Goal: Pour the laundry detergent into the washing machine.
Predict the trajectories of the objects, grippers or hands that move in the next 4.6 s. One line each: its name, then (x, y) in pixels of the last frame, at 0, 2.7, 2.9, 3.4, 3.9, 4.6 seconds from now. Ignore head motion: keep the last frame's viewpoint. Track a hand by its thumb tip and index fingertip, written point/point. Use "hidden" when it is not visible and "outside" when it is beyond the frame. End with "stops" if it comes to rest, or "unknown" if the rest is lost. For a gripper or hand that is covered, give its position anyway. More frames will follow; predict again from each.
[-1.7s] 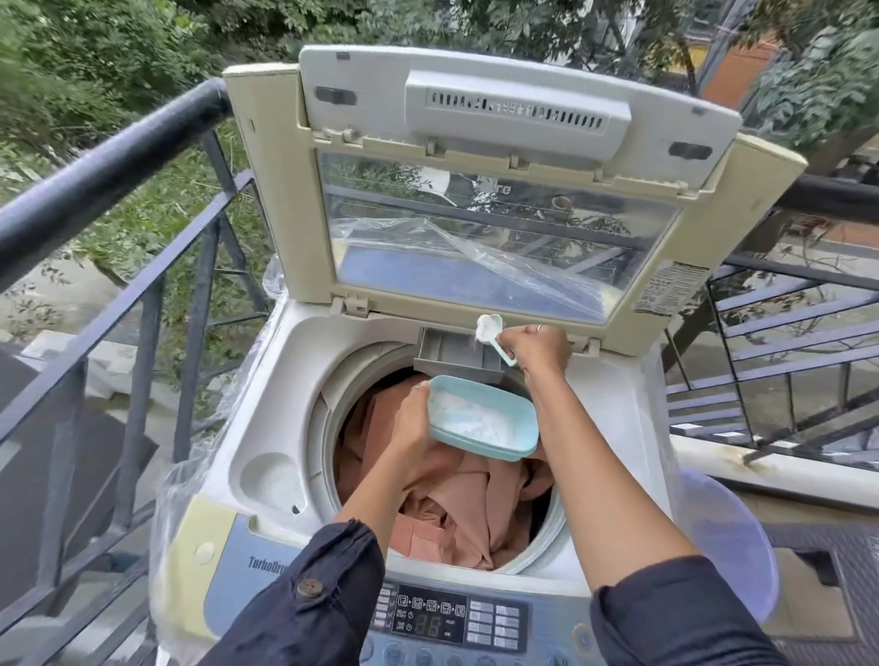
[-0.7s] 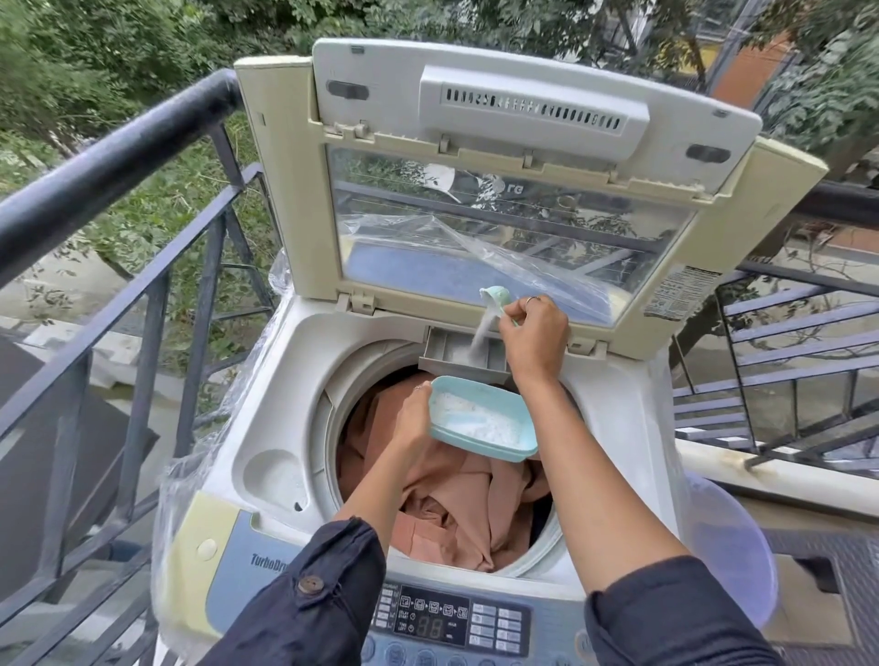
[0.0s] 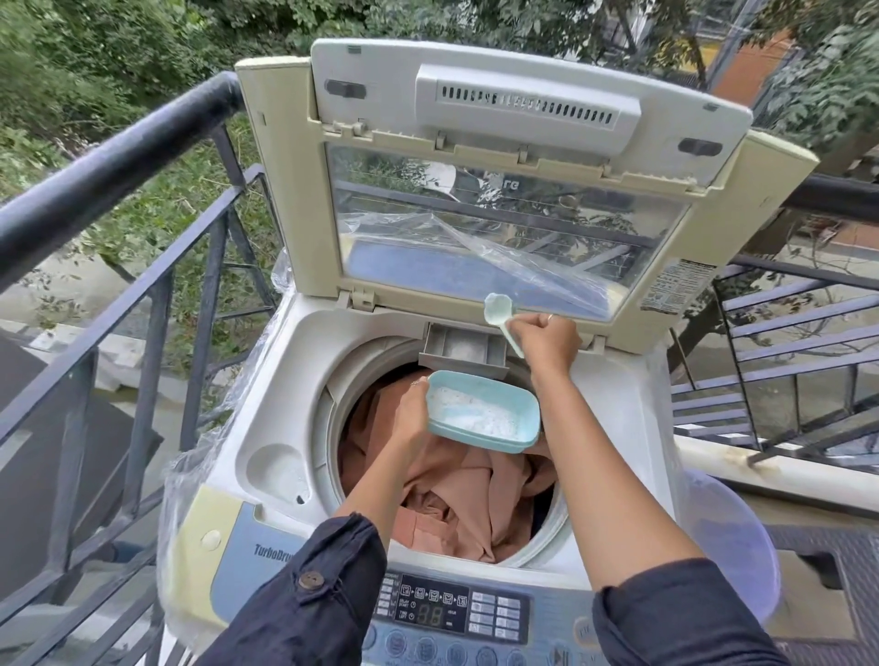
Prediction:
light blue detergent tub: (482, 411) (479, 417) (479, 416) (477, 411) (485, 392) (559, 393)
small plastic scoop: (500, 313) (491, 293) (493, 289) (490, 292) (496, 343) outside
left hand: (430, 378)/(451, 387) (435, 383)/(445, 393) (430, 387)/(448, 393) (420, 385)/(441, 387) (429, 373)/(444, 378) (499, 366)/(498, 363)
right hand: (514, 327)/(510, 322) (509, 305)/(502, 304) (509, 300)/(505, 301) (508, 311)/(503, 310) (505, 353)/(513, 354) (627, 388)/(630, 389)

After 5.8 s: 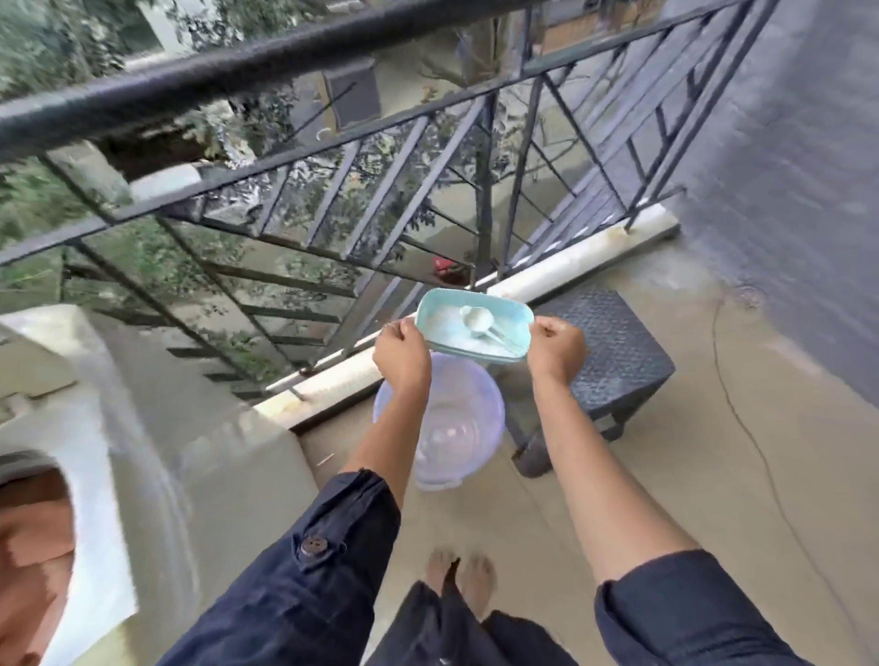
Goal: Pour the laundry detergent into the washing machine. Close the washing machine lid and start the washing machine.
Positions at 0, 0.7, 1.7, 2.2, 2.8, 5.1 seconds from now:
light blue detergent tub: (475, 325) (560, 356) (568, 359) (554, 345) (560, 353) (560, 353)
left hand: (400, 326)/(409, 327) (519, 348)/(527, 339) (545, 343)/(547, 338) (523, 309)/(530, 308) (296, 311)/(328, 331) outside
right hand: (532, 327)/(527, 321) (604, 376)/(603, 373) (591, 376)/(607, 373) (576, 330)/(584, 320) (388, 292)/(391, 316) outside

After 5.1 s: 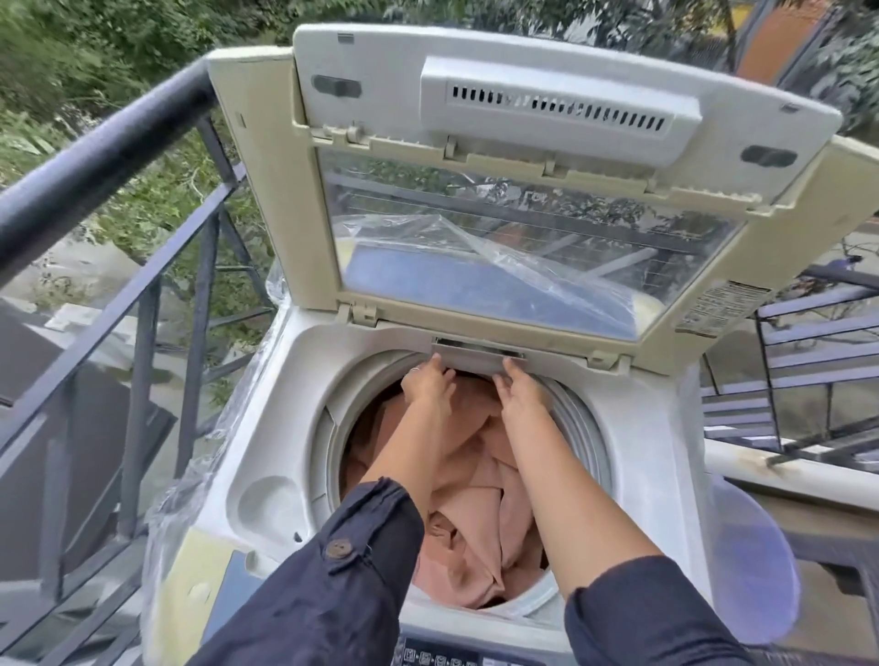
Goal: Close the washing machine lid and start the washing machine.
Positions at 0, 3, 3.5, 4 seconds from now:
washing machine lid with window: (515, 213) (524, 272) (495, 354) (469, 429)
left hand: (444, 357)/(440, 360) (380, 208)/(315, 277) unknown
right hand: (495, 357)/(505, 364) (763, 305)/(712, 349) unknown

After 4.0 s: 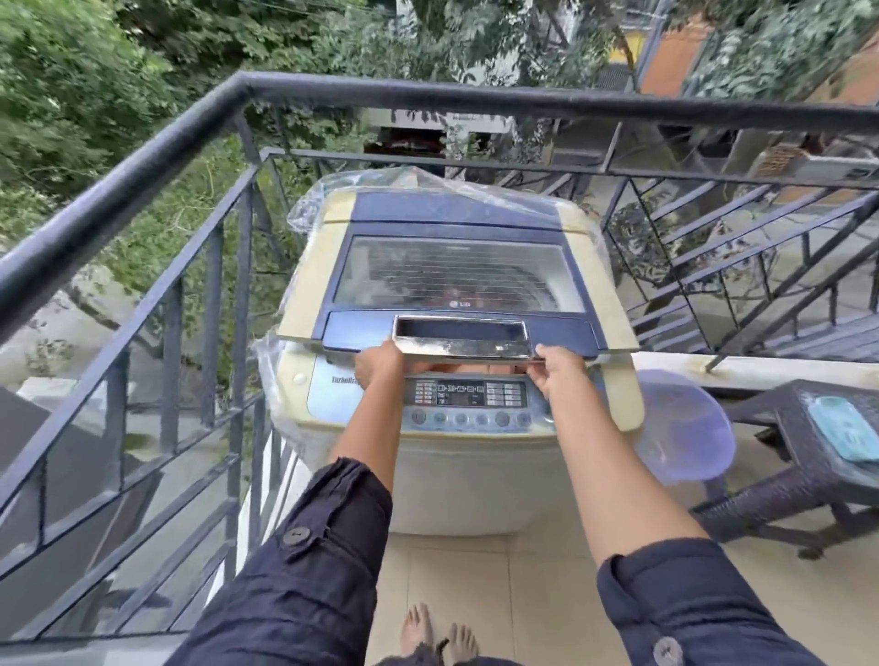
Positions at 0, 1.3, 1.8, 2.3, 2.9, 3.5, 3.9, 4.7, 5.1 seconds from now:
left hand: (389, 339)/(386, 357) (391, 345)/(376, 374) (393, 362)/(376, 377) (389, 374)/(392, 362) (387, 406)/(390, 375) (388, 407)/(392, 377) (401, 407)/(399, 373) (413, 407)/(420, 369) (411, 413)/(416, 369)
right hand: (532, 351)/(536, 354) (535, 356)/(535, 381) (547, 379)/(536, 387) (544, 376)/(527, 371) (478, 439)/(446, 410) (451, 434)/(439, 416) (493, 451)/(471, 408) (574, 449)/(566, 405) (569, 434)/(557, 406)

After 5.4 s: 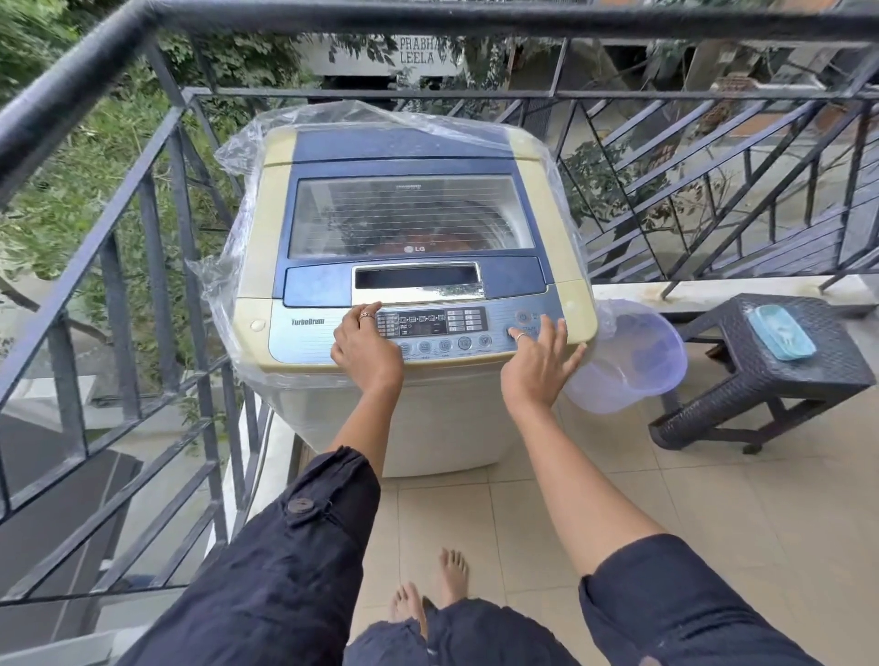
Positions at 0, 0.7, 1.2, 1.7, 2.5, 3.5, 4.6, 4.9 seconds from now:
left hand: (372, 349)/(373, 305) (368, 330)/(370, 303) (366, 343)/(365, 301) (367, 344)/(361, 303) (361, 343)/(359, 300) (357, 342)/(358, 299) (349, 349)/(351, 312) (346, 347)/(349, 311)
right hand: (525, 352)/(514, 328) (534, 341)/(529, 315) (534, 333)/(524, 312) (529, 334)/(523, 313) (530, 336)/(525, 314) (520, 347)/(513, 315) (444, 369)/(406, 344) (444, 366)/(406, 342)

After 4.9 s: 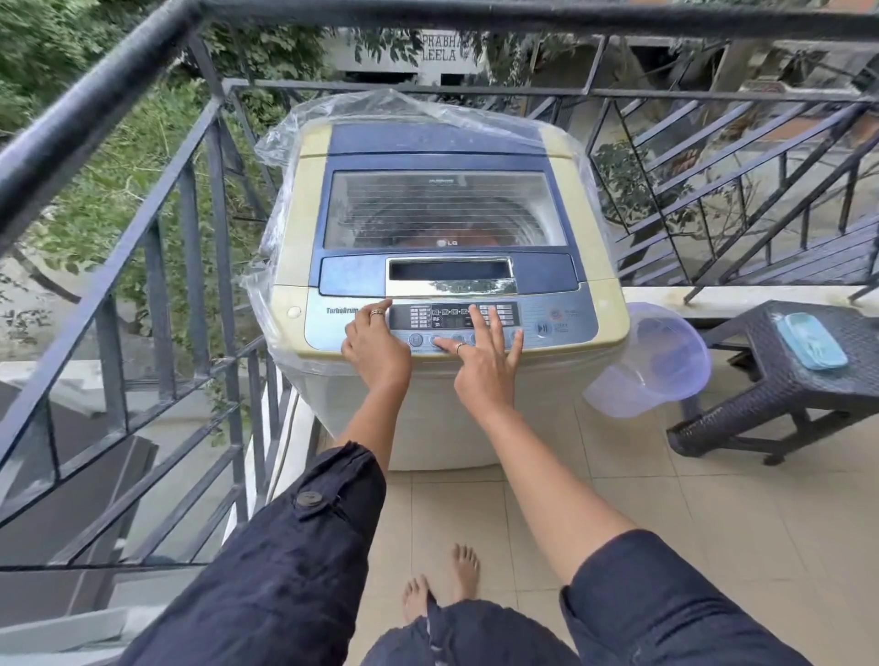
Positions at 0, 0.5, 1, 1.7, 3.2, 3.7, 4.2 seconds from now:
left hand: (379, 337)/(383, 301) (379, 338)/(383, 302) (378, 340)/(383, 301) (379, 339)/(383, 301) (383, 302)/(388, 286) (381, 296)/(384, 279) (390, 286)/(372, 258)
right hand: (475, 359)/(438, 335) (471, 357)/(440, 338) (471, 354)/(441, 335) (466, 349)/(440, 338) (533, 319)/(529, 294) (535, 309)/(530, 286) (522, 295)/(524, 270)

